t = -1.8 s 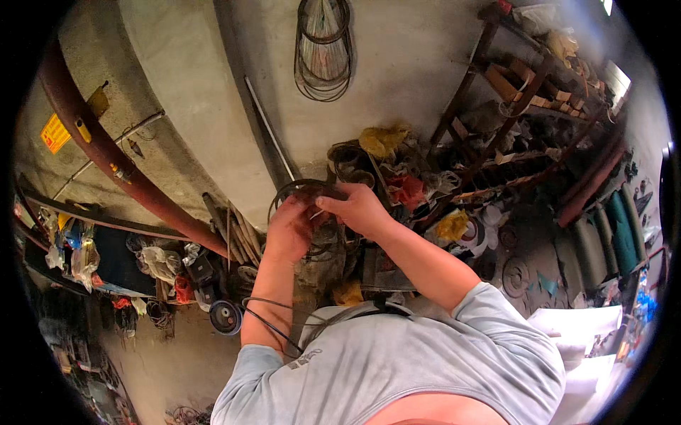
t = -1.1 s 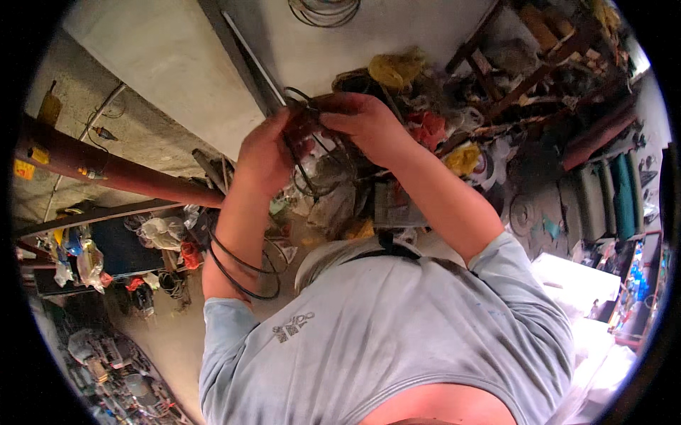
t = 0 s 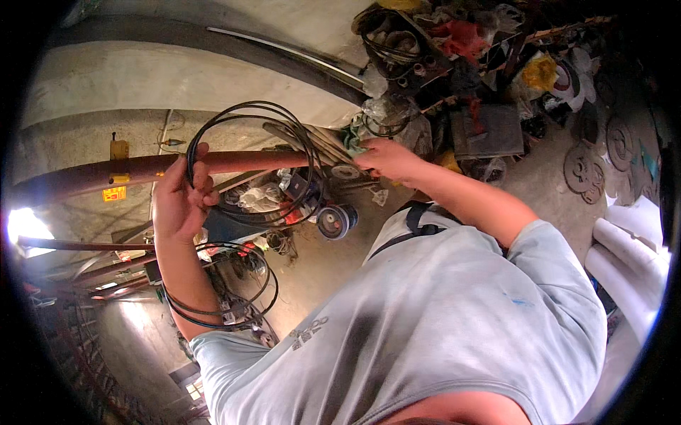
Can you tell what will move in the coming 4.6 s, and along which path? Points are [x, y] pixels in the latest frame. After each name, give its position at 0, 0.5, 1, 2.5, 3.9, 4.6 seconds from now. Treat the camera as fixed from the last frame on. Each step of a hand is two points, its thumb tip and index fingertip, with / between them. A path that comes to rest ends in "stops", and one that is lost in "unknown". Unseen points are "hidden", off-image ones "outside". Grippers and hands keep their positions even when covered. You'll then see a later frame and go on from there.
bunch of black rubber rings: [254, 165] [266, 187] [271, 185] [277, 174] [333, 128] [370, 146]
black rubber ring: hidden hidden hidden hidden [475, 138] [523, 146]
black rubber ring: [220, 284] [236, 296] [228, 291] [236, 300] [254, 300] [289, 285]
black rubber ring: [220, 289] [236, 301] [228, 297] [236, 305] [254, 305] [290, 290]
left hand: [180, 155]/[204, 146] [188, 169]/[211, 158] [190, 173]/[213, 163] [198, 167]/[219, 160] [206, 172]/[222, 156] [257, 171]/[269, 179]
right hand: [356, 158]/[358, 154] [326, 175]/[319, 175] [331, 165]/[327, 167] [357, 127]/[356, 119] [442, 89]/[423, 78] [492, 79]/[483, 90]

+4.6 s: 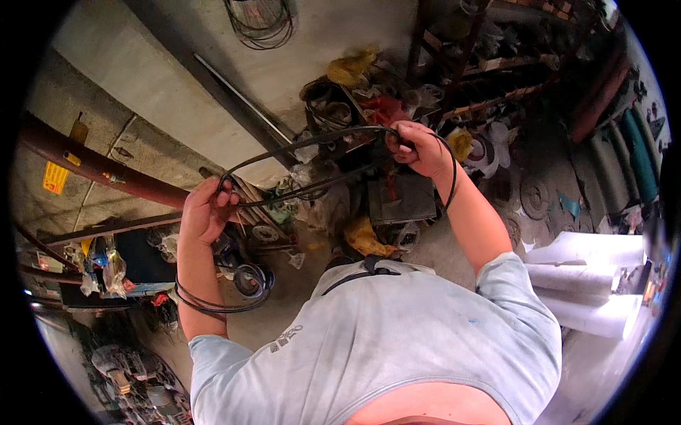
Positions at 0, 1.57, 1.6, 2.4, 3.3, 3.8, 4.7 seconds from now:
bunch of black rubber rings: [309, 165] [227, 182] [226, 182] [215, 186] [214, 330] [209, 388] [157, 397]
black rubber ring: [424, 170] outside outside hidden hidden hidden hidden
black rubber ring: [221, 289] hidden hidden [209, 253] [271, 412] outside [181, 420]
black rubber ring: [221, 294] hidden hidden [207, 257] [274, 416] outside [182, 420]
left hand: [214, 175]/[221, 184] [206, 183]/[213, 182] [205, 184]/[213, 183] [192, 194]/[197, 187] [189, 358]/[190, 347] [197, 401]/[196, 394] [156, 405]/[153, 403]
right hand: [401, 124]/[395, 132] outside outside [341, 61]/[344, 59] [366, 296]/[372, 291] [302, 284]/[315, 282] [159, 387]/[160, 385]

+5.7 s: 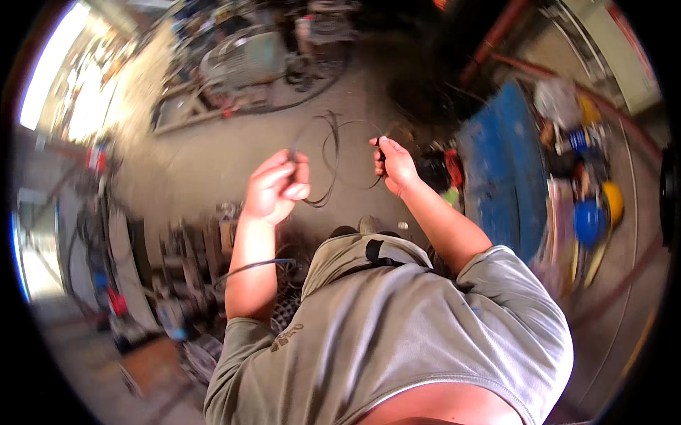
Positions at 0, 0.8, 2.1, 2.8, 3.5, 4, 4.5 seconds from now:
bunch of black rubber rings: [315, 161] [483, 336] outside outside outside outside outside
black rubber ring: [354, 155] [437, 393] outside hidden hidden hidden hidden
black rubber ring: [253, 276] [458, 317] hidden hidden hidden outside outside
left hand: [290, 163]/[302, 158] [489, 329]/[486, 332] outside outside outside outside outside
right hand: [383, 138]/[373, 144] [425, 417]/[429, 411] outside unknown

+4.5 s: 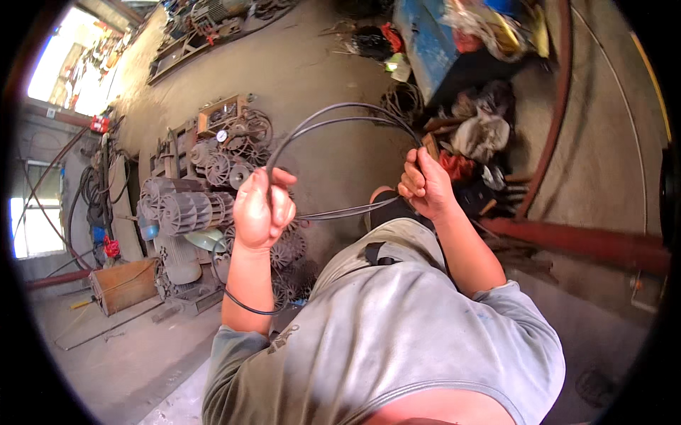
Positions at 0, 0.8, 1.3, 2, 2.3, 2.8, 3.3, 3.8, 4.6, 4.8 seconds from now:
bunch of black rubber rings: [346, 159] outside outside [138, 24] [116, 46] [94, 81] [88, 82] [86, 80] [82, 89] [81, 90]
black rubber ring: [251, 274] [196, 24] [167, 7] [129, 32] [109, 55] [90, 82] [81, 95] [79, 92] [87, 102] [85, 101]
left hand: [253, 169]/[288, 181] [221, 1]/[226, 3] outside [127, 37]/[130, 36] [106, 62]/[109, 59] [91, 84]/[93, 83] [88, 83]/[89, 84] [85, 82]/[86, 82] [92, 90]/[94, 93] [90, 91]/[91, 93]
right hand: [425, 150]/[412, 161] outside outside [143, 16]/[146, 16] [124, 33]/[123, 35] [102, 56]/[100, 60] [87, 82]/[86, 83] [85, 78]/[86, 79] [101, 73]/[102, 74] [102, 73]/[103, 73]

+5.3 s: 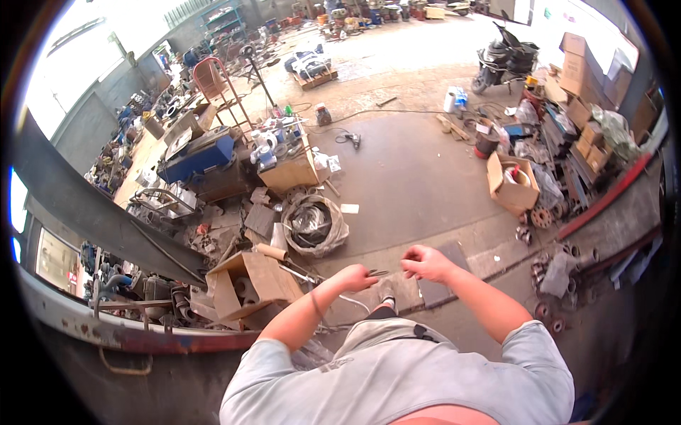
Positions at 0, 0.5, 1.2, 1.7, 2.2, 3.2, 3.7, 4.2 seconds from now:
bunch of black rubber rings: [377, 274] hidden hidden hidden hidden [315, 35] [306, 32] hidden
black rubber ring: [319, 308] [369, 142] [424, 84] [404, 46] [390, 24] [327, 12] [298, 33] [276, 51]
left hand: [377, 280]/[367, 285] [388, 158]/[388, 158] [352, 74]/[355, 75] [360, 77]/[358, 83] [357, 52]/[358, 54] [329, 33]/[329, 35] [315, 26]/[317, 28] [292, 28]/[293, 30]
right hand: [403, 263]/[404, 263] [373, 137]/[373, 138] [431, 84]/[434, 86] [448, 85]/[450, 88] [396, 24]/[398, 24] [331, 13]/[331, 13] [325, 17]/[327, 18] [294, 27]/[295, 28]

